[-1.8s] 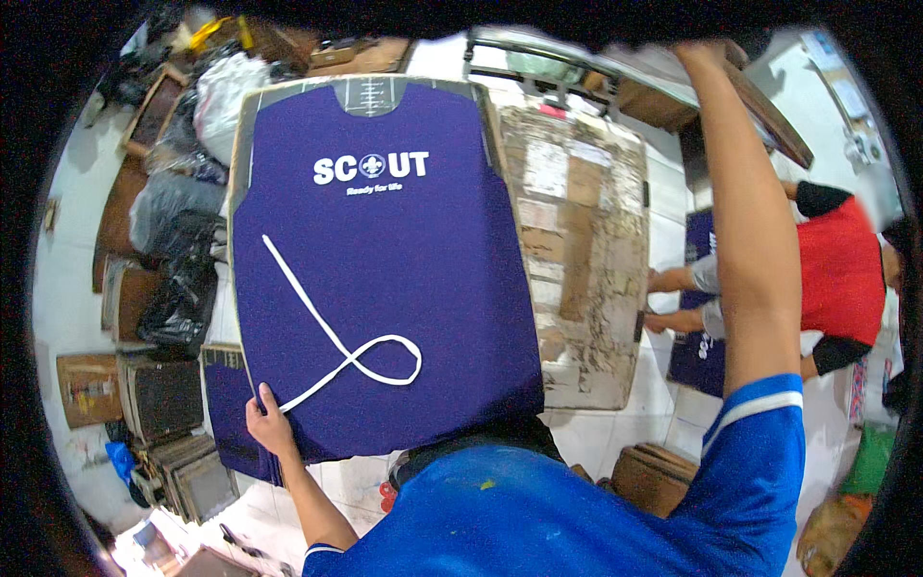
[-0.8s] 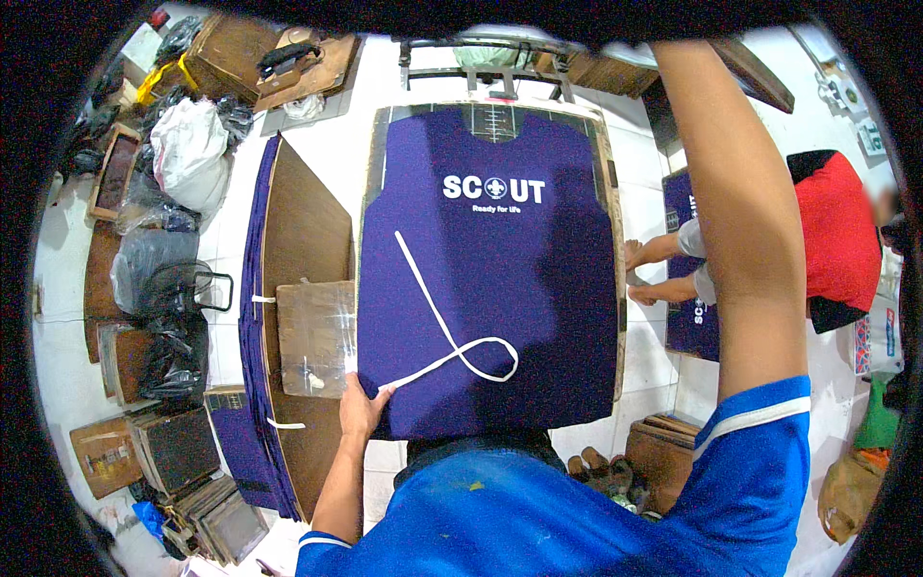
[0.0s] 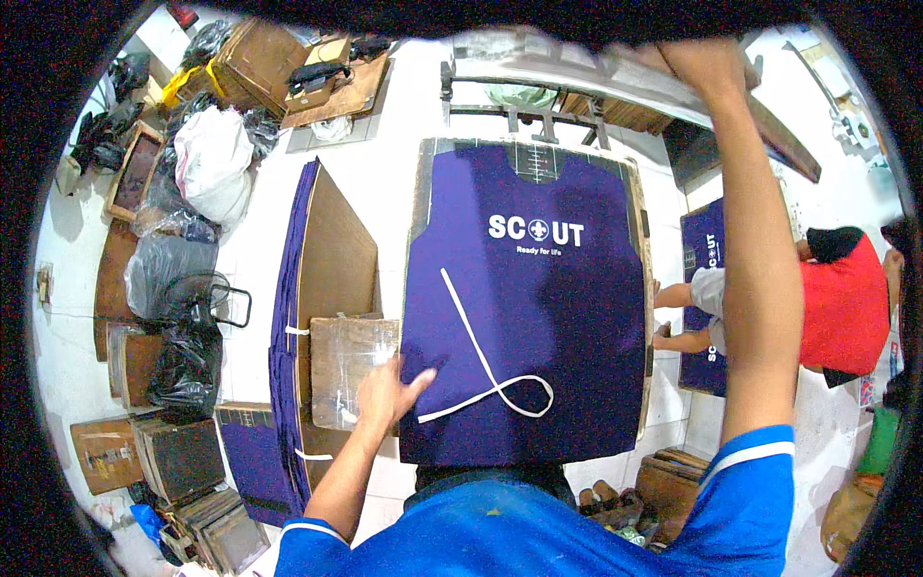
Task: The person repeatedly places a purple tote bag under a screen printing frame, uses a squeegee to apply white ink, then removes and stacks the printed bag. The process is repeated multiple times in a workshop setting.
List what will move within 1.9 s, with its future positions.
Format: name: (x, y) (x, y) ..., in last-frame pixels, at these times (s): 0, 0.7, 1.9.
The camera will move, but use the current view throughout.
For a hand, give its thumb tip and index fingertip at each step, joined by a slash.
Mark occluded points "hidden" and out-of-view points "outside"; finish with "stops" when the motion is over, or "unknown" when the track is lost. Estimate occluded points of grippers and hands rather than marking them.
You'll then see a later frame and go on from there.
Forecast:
hinged screen printing frame: (635, 75) (556, 231) (556, 232)
wooden squeegee: hidden (551, 252) (547, 289)
left hand: (436, 377)/(402, 357) (458, 328)/(468, 342) (484, 341)/(470, 312)
right hand: (613, 0)/(674, 40) (551, 256)/(543, 246) (549, 296)/(537, 279)

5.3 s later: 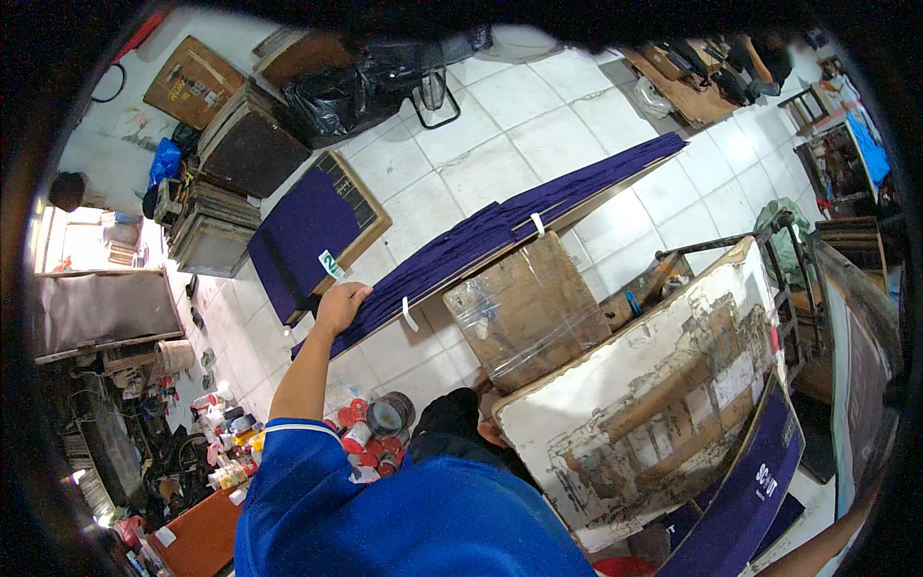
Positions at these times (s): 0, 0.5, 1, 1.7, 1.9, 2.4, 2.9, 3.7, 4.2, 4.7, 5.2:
purple SCOUT fabric on board: (411, 270) (406, 255) (405, 200) (630, 384) (629, 381) (636, 396) (640, 401) (647, 401) (675, 437) stops
hinged screen printing frame: hidden hidden hidden (839, 483) (825, 529) (828, 542) (836, 539) (858, 440) (777, 425) (727, 392) (725, 391)
wooden squeegee: hidden hidden hidden hidden hidden hidden hidden hidden (748, 451) (744, 372) (736, 380)
left hand: (369, 291)/(366, 291) (359, 289)/(356, 283) (317, 255)/(307, 246) (502, 469)/(528, 462) (498, 403)/(491, 371) (511, 380)/(487, 359) (506, 409)/(495, 370) (515, 407)/(500, 360) (709, 429)/(707, 406) (617, 383)/(606, 374) (635, 405)/(647, 370)

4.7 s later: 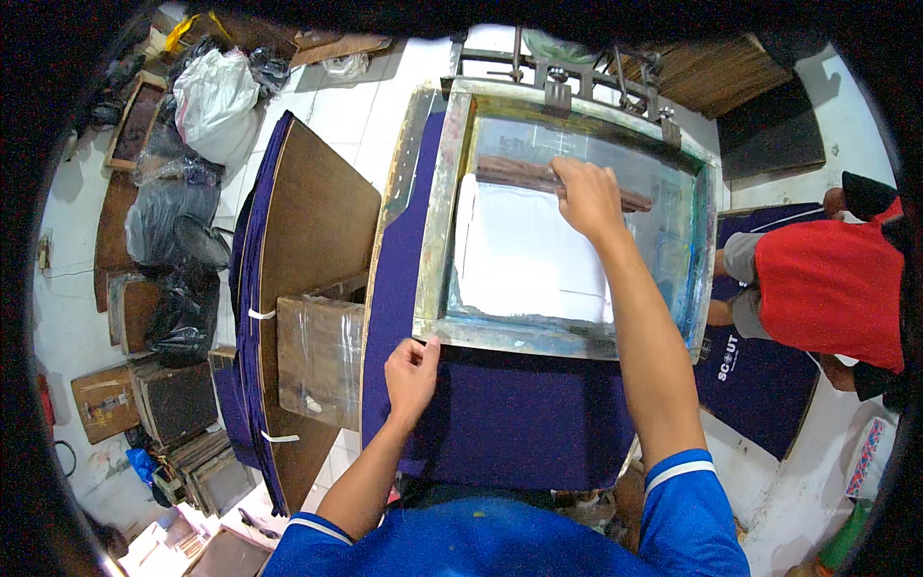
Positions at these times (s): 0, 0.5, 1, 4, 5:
purple SCOUT fabric on board: hidden hidden hidden (293, 348) (382, 323)
hinged screen printing frame: (565, 224) (568, 223) (569, 225) (651, 8) (779, 122)
wooden squeegee: (562, 185) (562, 202) (549, 306) hidden hidden
left hand: (438, 342)/(427, 341) (476, 342)/(449, 305) (461, 347)/(449, 318) (329, 509)/(310, 495) (275, 452)/(280, 469)
right hand: (569, 190)/(558, 184) (563, 218)/(557, 204) (556, 311)/(543, 292) unknown

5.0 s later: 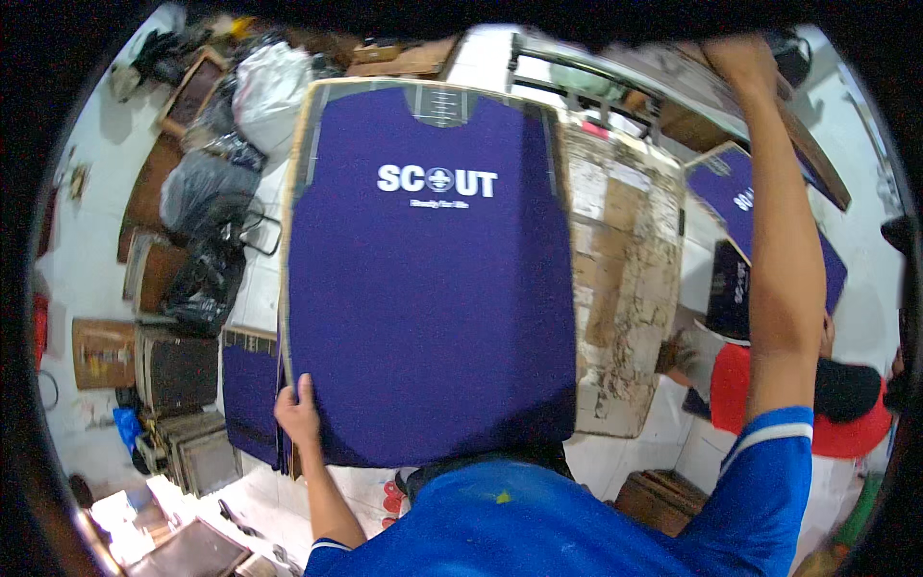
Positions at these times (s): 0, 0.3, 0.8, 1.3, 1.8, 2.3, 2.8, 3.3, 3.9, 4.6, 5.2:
purple SCOUT fabric on board: (430, 271) (538, 282) (545, 282) (546, 277) (548, 276) (547, 255) stops
hinged screen printing frame: (707, 94) (758, 119) (753, 109) (708, 80) (684, 62) (620, 135) (587, 200) (589, 201) (590, 204) (590, 200) (582, 177)
wooden squeegee: hidden hidden hidden hidden hidden (624, 159) (587, 175) (587, 194) (579, 249) (586, 175) (593, 246)
left hand: (302, 377)/(300, 400) (420, 361)/(390, 346) (428, 365)/(395, 344) (433, 360)/(398, 340) (438, 358)/(402, 340) (557, 225)/(526, 184) (480, 297)/(470, 301) (512, 286)/(494, 259) (500, 290)/(492, 262) (507, 289)/(470, 218) (532, 267)/(473, 184)
right hand: outside/(710, 29) outside/(703, 28) outside/(702, 21) outside/(714, 22) outside/(726, 17) (611, 159)/(659, 156) (590, 179)/(580, 168) (589, 196)/(581, 187) (579, 260)/(571, 239) (583, 183)/(585, 163) (614, 264)/(615, 236)

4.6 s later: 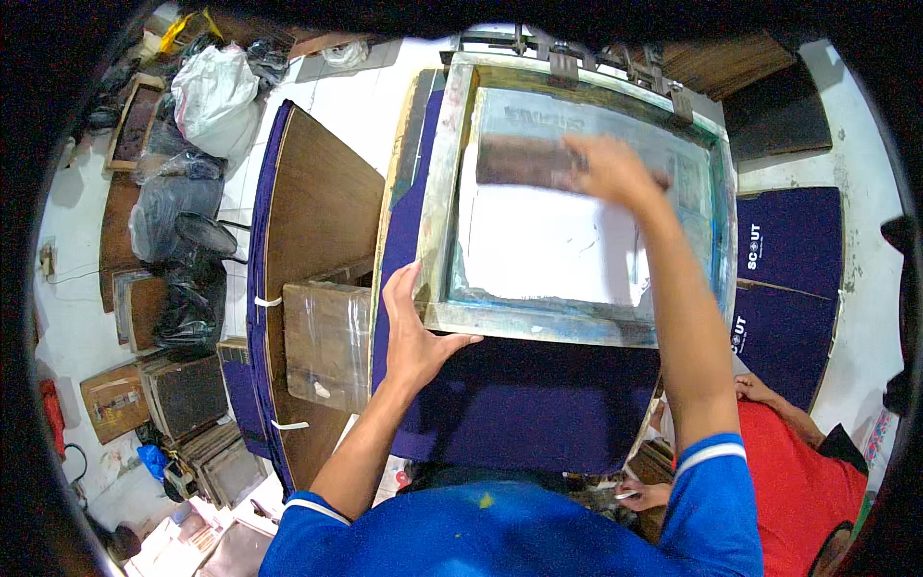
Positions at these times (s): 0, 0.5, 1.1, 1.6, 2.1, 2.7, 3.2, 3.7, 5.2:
purple SCOUT fabric on board: hidden hidden (261, 422) (272, 394) (232, 405) (345, 427) (478, 322) (480, 313) (527, 296)
hinged screen printing frame: (577, 209) (558, 201) (623, 97) (664, 28) outside (694, 32) (834, 226) (883, 234) (881, 184)
wooden squeegee: (570, 166) (578, 293) hidden hidden hidden hidden hidden hidden hidden
left hand: (474, 337)/(412, 262) (492, 340)/(392, 241) (263, 360)/(254, 351) (280, 422)/(285, 420) (237, 416)/(237, 414) (390, 551)/(392, 545) (439, 495)/(433, 477) (340, 411)/(335, 424) (395, 433)/(366, 420)
right hand: (566, 179)/(567, 148) (608, 318)/(609, 283) unknown

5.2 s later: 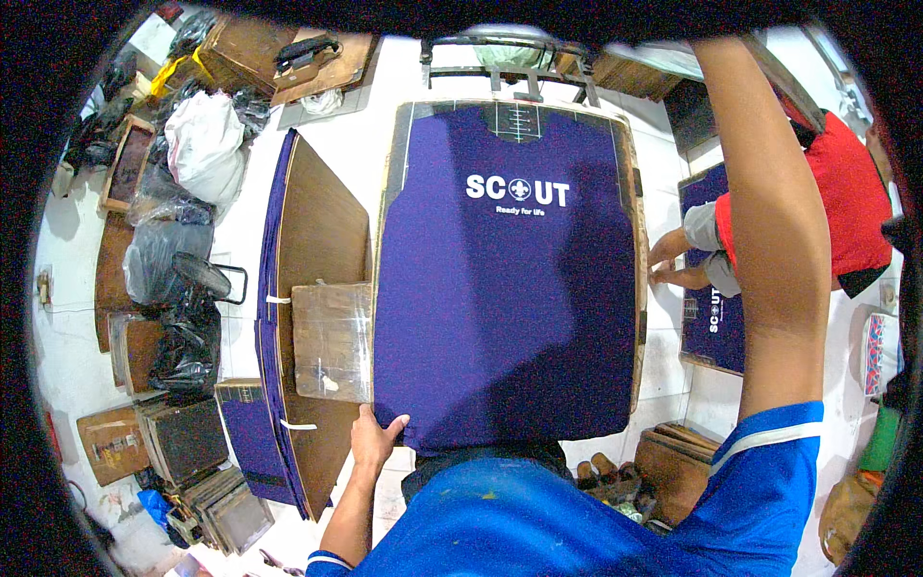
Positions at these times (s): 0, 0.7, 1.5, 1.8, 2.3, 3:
purple SCOUT fabric on board: (508, 274) (510, 268) (501, 303) stops
hinged screen printing frame: (707, 65) (610, 20) (535, 183) stops
wooden squeegee: hidden hidden (530, 169) (531, 208) (527, 182) (536, 212)
left hand: (404, 419)/(375, 411) (401, 414)/(376, 391) (441, 300)/(432, 309) (470, 293)/(442, 262) (473, 299)/(447, 267) (468, 303)/(445, 265)
right hand: outside outside (531, 173)/(519, 166) (530, 212)/(519, 204) (526, 183)/(517, 177) (539, 223)/(528, 205)

